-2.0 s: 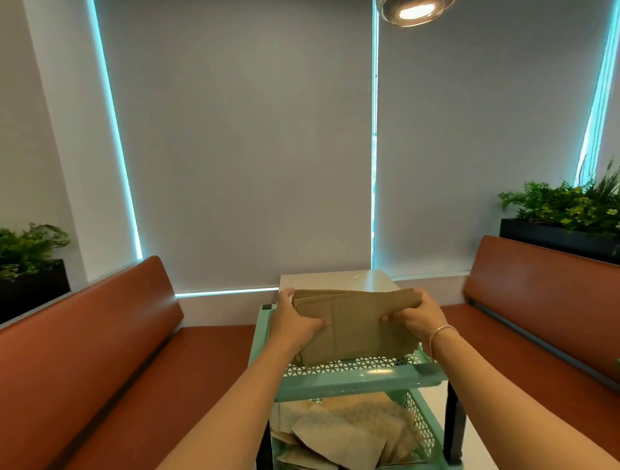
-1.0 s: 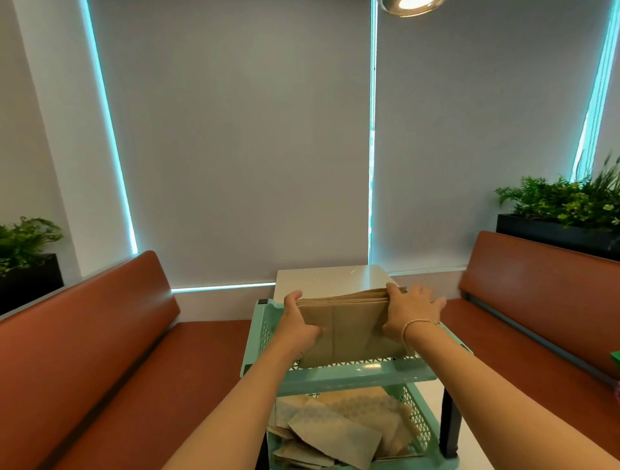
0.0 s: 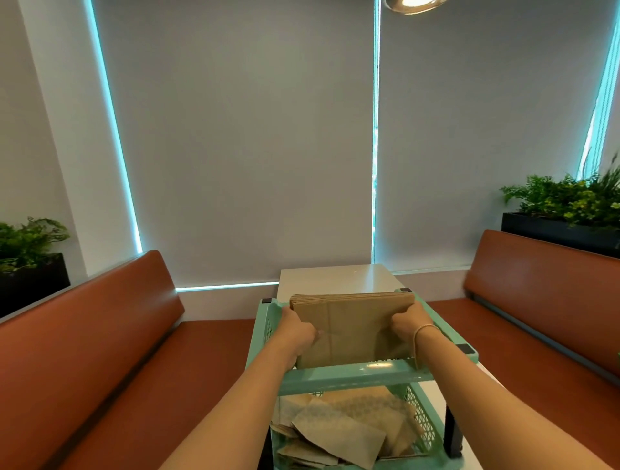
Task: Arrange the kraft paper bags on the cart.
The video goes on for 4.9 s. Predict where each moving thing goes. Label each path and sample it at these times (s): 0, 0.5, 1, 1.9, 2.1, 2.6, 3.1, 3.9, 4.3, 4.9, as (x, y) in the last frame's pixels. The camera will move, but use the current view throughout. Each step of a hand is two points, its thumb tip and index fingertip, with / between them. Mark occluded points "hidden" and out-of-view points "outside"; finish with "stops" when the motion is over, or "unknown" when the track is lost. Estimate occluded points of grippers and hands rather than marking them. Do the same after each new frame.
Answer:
stack of large kraft paper bags: (353, 329) (354, 328) (351, 326) (360, 303) (350, 305) (344, 303) (336, 290) (355, 293) (352, 327) (350, 336)
left hand: (314, 330)/(294, 311) (319, 351)/(307, 330) (313, 339)/(294, 318) (342, 334)/(335, 302) (333, 338)/(326, 310) (332, 324)/(312, 299) (333, 327)/(321, 308) (311, 298)/(292, 283) (320, 326)/(293, 307) (302, 330)/(302, 332)
right hand: (394, 320)/(394, 310) (398, 326)/(397, 324) (398, 326)/(397, 326) (374, 256)/(372, 243) (358, 298)/(369, 266) (359, 329)/(360, 302) (365, 331)/(368, 304) (392, 314)/(388, 281) (393, 337)/(382, 320) (392, 326)/(396, 330)

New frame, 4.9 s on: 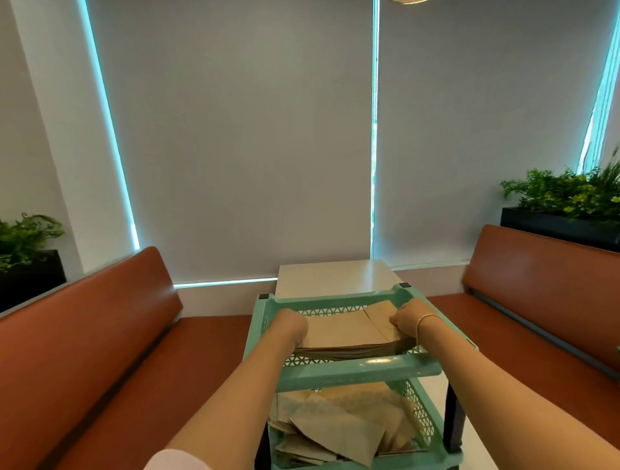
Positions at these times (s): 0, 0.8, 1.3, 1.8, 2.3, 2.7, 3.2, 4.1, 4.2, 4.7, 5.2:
stack of small kraft paper bags: (337, 429) (337, 429) (337, 429) (337, 429) (337, 429) (335, 428) (332, 425) (339, 410) (323, 416) (316, 418) (315, 418)
left hand: (299, 326)/(299, 328) (310, 325)/(294, 311) (322, 399)/(320, 375) outside (326, 464)/(324, 443) (319, 439)/(313, 426) (323, 433)/(316, 423) (318, 399)/(311, 398) (315, 402)/(308, 399) (306, 403)/(289, 394) (305, 405)/(292, 398)
right hand: (391, 321)/(395, 325) (392, 306)/(399, 306) (420, 370)/(413, 367) (403, 458)/(389, 452) outside/(369, 443) (362, 450)/(367, 448) (338, 451)/(366, 407) (360, 409)/(363, 404) (345, 416)/(348, 412) (372, 462)/(370, 436) (390, 388)/(386, 383)

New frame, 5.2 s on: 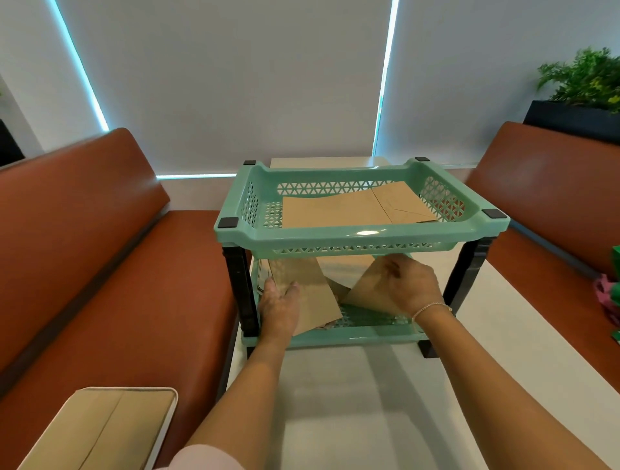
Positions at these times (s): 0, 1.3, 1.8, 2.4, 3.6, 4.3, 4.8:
small kraft paper bag: hidden (358, 279) (351, 288) (324, 285) hidden hidden hidden
small kraft paper bag: hidden hidden hidden (374, 275) (357, 281) (365, 275) hidden
right hand: (389, 266)/(383, 262) (335, 303)/(334, 310) (361, 296)/(370, 291) (337, 285)/(337, 286) (355, 299)/(376, 273) (384, 266)/(380, 259) (340, 275)/(348, 274)

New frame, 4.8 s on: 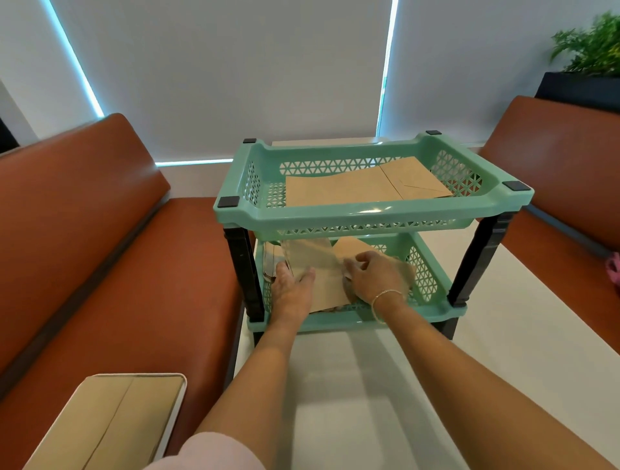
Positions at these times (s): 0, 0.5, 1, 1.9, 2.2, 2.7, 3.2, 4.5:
small kraft paper bag: (373, 257) (357, 264) (358, 269) (325, 266) hidden hidden hidden hidden
small kraft paper bag: hidden hidden hidden (372, 273) (372, 273) (355, 275) (373, 269) hidden
right hand: (347, 257)/(355, 256) (363, 300)/(386, 251) (383, 267)/(384, 255) (338, 266)/(338, 268) (361, 278)/(373, 265) (370, 301)/(385, 261) (400, 236)/(395, 232) (365, 302)/(385, 271)

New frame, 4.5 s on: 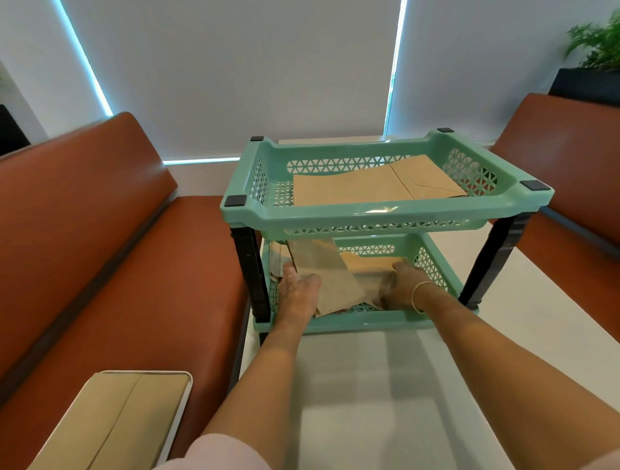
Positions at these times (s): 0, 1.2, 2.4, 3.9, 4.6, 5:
stack of small kraft paper bags: (325, 276) (323, 276) (317, 271) (419, 263) (419, 258) (428, 260)
small kraft paper bag: (374, 278) (331, 265) hidden hidden hidden hidden
small kraft paper bag: hidden (399, 272) (362, 259) hidden hidden hidden
left hand: (316, 275)/(303, 260) (321, 257)/(285, 256) (320, 268)/(291, 254) (384, 253)/(363, 242) (392, 282)/(351, 251) (383, 282)/(363, 260)
right hand: (372, 303)/(394, 272) (337, 273)/(346, 268) (388, 263)/(381, 258) (398, 273)/(400, 245) (397, 290)/(394, 270) (407, 284)/(409, 260)

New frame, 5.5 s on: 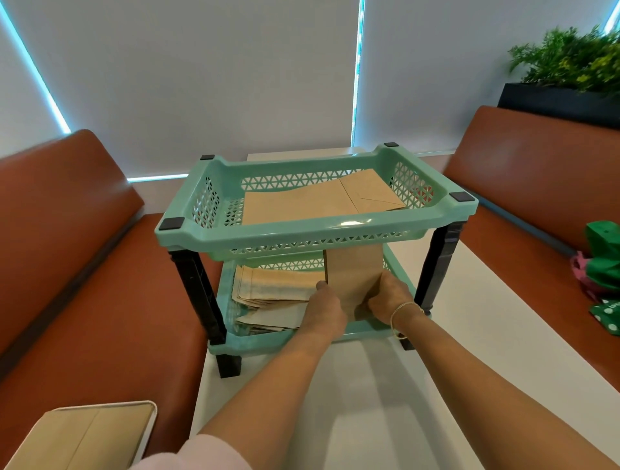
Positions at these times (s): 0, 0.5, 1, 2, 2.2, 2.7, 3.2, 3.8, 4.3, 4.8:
stack of small kraft paper bags: (354, 278) (352, 278) (348, 287) (336, 285) (336, 285) (336, 285) (336, 285) (336, 285) (336, 285) hidden
narrow kraft paper bag: (279, 285) (279, 285) (279, 285) (279, 285) (279, 285) (289, 278) (277, 287) (334, 278) (333, 280) (320, 285)
left hand: (333, 307)/(324, 287) (341, 297)/(336, 299) (364, 310)/(330, 288) (308, 280)/(298, 264) (273, 289)/(274, 268) (283, 286)/(291, 281) (284, 250)/(290, 244) (274, 301)/(277, 278) (274, 278)/(284, 274) (297, 262)/(301, 265)
right hand: (372, 301)/(371, 279) (373, 286)/(376, 284) (373, 293)/(372, 278) (359, 287)/(359, 279) (350, 279)/(350, 271) (336, 289)/(338, 282) (310, 258)/(313, 271) (353, 273)/(345, 279) (357, 278)/(347, 277) (341, 269)/(335, 274)

